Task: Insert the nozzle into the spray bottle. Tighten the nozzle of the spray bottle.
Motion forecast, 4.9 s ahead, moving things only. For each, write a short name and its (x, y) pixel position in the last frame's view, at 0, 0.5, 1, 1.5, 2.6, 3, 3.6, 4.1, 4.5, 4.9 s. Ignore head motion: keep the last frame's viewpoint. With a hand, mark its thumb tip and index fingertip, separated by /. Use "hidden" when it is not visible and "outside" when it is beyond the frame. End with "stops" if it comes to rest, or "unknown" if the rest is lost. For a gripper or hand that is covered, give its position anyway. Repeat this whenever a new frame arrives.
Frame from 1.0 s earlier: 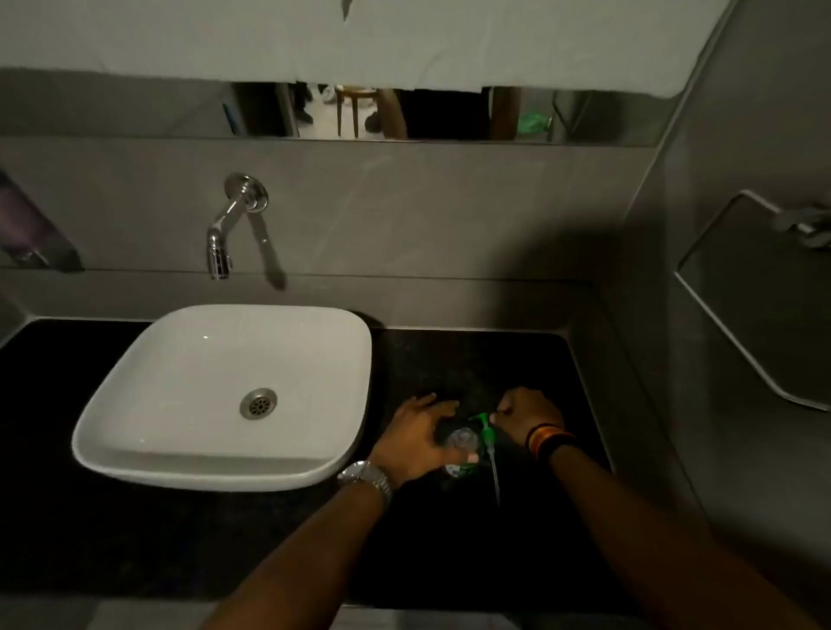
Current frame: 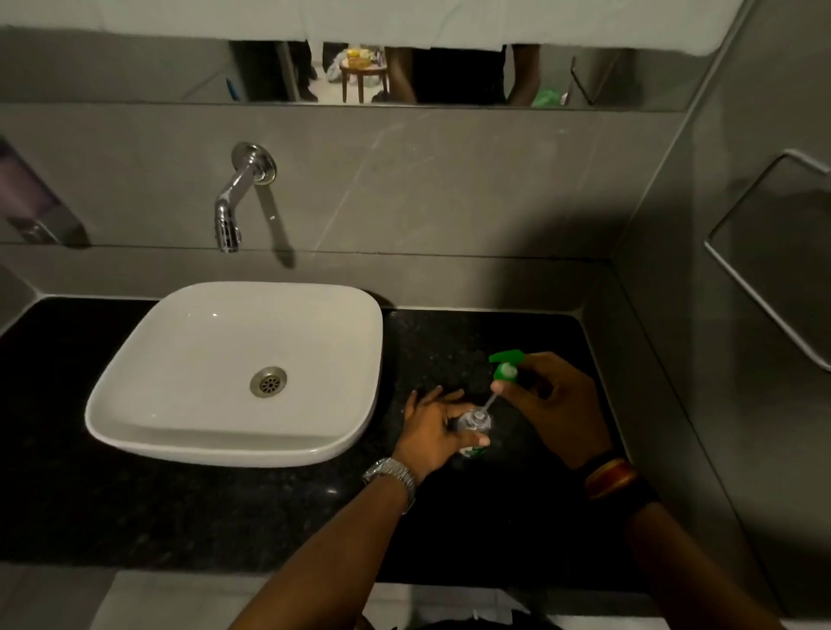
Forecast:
green pump nozzle with tube: (505, 369) (476, 406) (483, 408) (484, 404) (481, 410) (480, 407) (488, 407) (485, 411) stops
right hand: (496, 386)/(503, 368) (467, 424)/(483, 414) (470, 427)/(490, 409) (463, 423)/(492, 417) (468, 429)/(488, 413) (473, 424)/(479, 408) (469, 422)/(486, 401) (478, 427)/(476, 400) (479, 428)/(478, 408) (476, 422)/(478, 406)

